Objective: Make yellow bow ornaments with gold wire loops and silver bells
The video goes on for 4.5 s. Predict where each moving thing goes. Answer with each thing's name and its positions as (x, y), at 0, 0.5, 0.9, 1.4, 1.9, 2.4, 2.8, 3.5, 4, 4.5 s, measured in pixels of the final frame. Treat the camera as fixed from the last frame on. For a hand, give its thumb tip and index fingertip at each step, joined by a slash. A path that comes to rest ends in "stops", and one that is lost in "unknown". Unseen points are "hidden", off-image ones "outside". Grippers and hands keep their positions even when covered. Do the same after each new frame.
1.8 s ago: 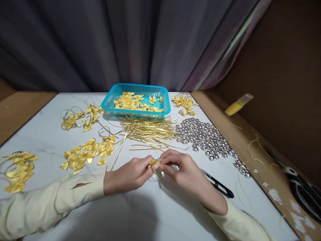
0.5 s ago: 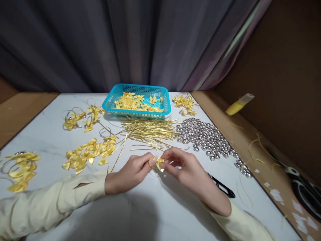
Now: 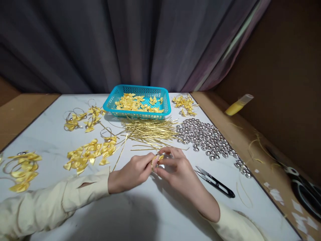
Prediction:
yellow ribbon bow with gold wire loop: (158, 159) (159, 159) (159, 160) (160, 166) (159, 165) (157, 161) (157, 162) (155, 160) stops
left hand: (155, 161)/(153, 169) (155, 162)/(152, 170) (154, 161)/(150, 170) (157, 161)/(149, 172) (157, 161)/(150, 167) (156, 156)/(149, 166) (156, 155)/(149, 165) (155, 153)/(147, 164) (154, 155)/(145, 167) (151, 156)/(144, 168)
right hand: (155, 168)/(153, 167) (159, 164)/(158, 167) (174, 149)/(169, 153) (185, 141)/(180, 146) (174, 146)/(178, 132) (171, 151)/(170, 156) (168, 154)/(167, 157) (164, 157)/(162, 159) (162, 160)/(159, 164) (159, 161)/(157, 168)

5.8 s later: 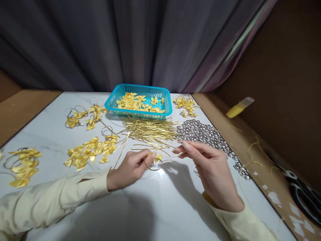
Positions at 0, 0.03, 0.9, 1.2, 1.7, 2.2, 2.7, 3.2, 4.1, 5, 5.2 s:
left hand: (153, 157)/(148, 168) (153, 157)/(148, 168) (155, 156)/(149, 167) (157, 152)/(150, 162) (155, 154)/(149, 161) (155, 152)/(148, 159) (156, 153)/(151, 162) (156, 154)/(152, 164) (156, 155)/(153, 163) (157, 155)/(152, 165) (157, 157)/(152, 166)
right hand: (184, 146)/(179, 146) (184, 146)/(180, 147) (175, 151)/(174, 151) (175, 151)/(175, 150) (164, 165)/(162, 172) (165, 161)/(163, 169) (162, 165)/(161, 174) (163, 172)/(162, 179) (164, 172)/(161, 178) (163, 171)/(162, 179) (162, 171)/(161, 178)

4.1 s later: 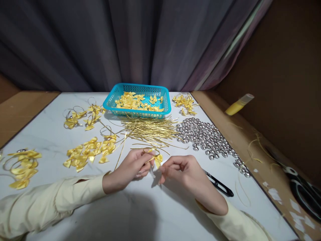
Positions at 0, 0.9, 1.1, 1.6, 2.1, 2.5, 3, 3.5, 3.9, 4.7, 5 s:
left hand: (155, 153)/(152, 162) (156, 154)/(151, 164) (156, 156)/(151, 165) (156, 156)/(151, 165) (156, 155)/(149, 166) (156, 156)/(151, 166) (157, 156)/(151, 165) (156, 156)/(150, 167) (155, 154)/(151, 163) (152, 150)/(149, 160) (153, 150)/(145, 162)
right hand: (163, 170)/(160, 176) (162, 170)/(161, 177) (161, 170)/(160, 177) (163, 168)/(164, 177) (165, 162)/(166, 171) (164, 162)/(160, 170) (163, 160)/(160, 168) (165, 158)/(161, 165) (164, 160)/(165, 170) (158, 162)/(154, 170) (155, 164)/(150, 171)

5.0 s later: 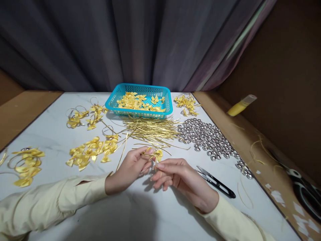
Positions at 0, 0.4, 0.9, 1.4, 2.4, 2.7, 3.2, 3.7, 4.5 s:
yellow ribbon bow with gold wire loop: (157, 155) (156, 153) (157, 159) stops
left hand: (155, 150)/(147, 162) (154, 150)/(149, 160) (156, 155)/(148, 168) (156, 158)/(149, 169) (156, 157)/(150, 169) (156, 157)/(151, 168) (155, 157)/(149, 167) stops
right hand: (157, 164)/(152, 171) (168, 155)/(166, 163) (186, 146)/(181, 147) (174, 157)/(171, 165) (182, 144)/(178, 145) (177, 147)/(175, 152) (175, 150)/(174, 152) (176, 151)/(177, 138) (175, 167)/(167, 171)

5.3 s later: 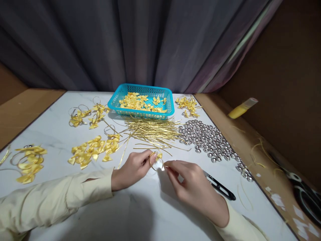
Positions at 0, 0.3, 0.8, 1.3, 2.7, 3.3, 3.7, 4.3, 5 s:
right hand: (170, 169)/(164, 174) (168, 170)/(162, 174) (168, 169)/(162, 173) (168, 169)/(162, 173) (169, 168)/(163, 174) (171, 167)/(164, 171) (175, 168)/(166, 175) (170, 169)/(162, 176) (164, 166)/(160, 173)

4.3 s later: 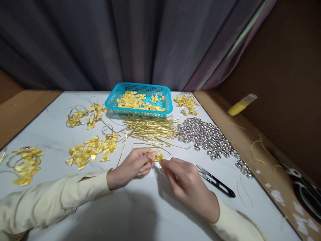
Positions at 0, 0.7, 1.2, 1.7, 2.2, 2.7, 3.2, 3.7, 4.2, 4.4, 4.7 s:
left hand: (159, 153)/(151, 163) (157, 153)/(149, 165) (152, 151)/(145, 162) (153, 150)/(148, 162) (153, 154)/(145, 165) (154, 158)/(143, 169) (154, 157)/(145, 169) (153, 149)/(149, 159) (154, 150)/(150, 160) (155, 150)/(150, 160) (156, 152)/(151, 161)
right hand: (168, 168)/(161, 175) (162, 164)/(158, 172) (170, 157)/(170, 157) (162, 158)/(165, 163) (166, 156)/(166, 160) (170, 152)/(169, 154) (170, 149)/(168, 159) (165, 156)/(166, 164) (163, 159)/(163, 162) (162, 159)/(159, 162) (159, 158)/(158, 163)

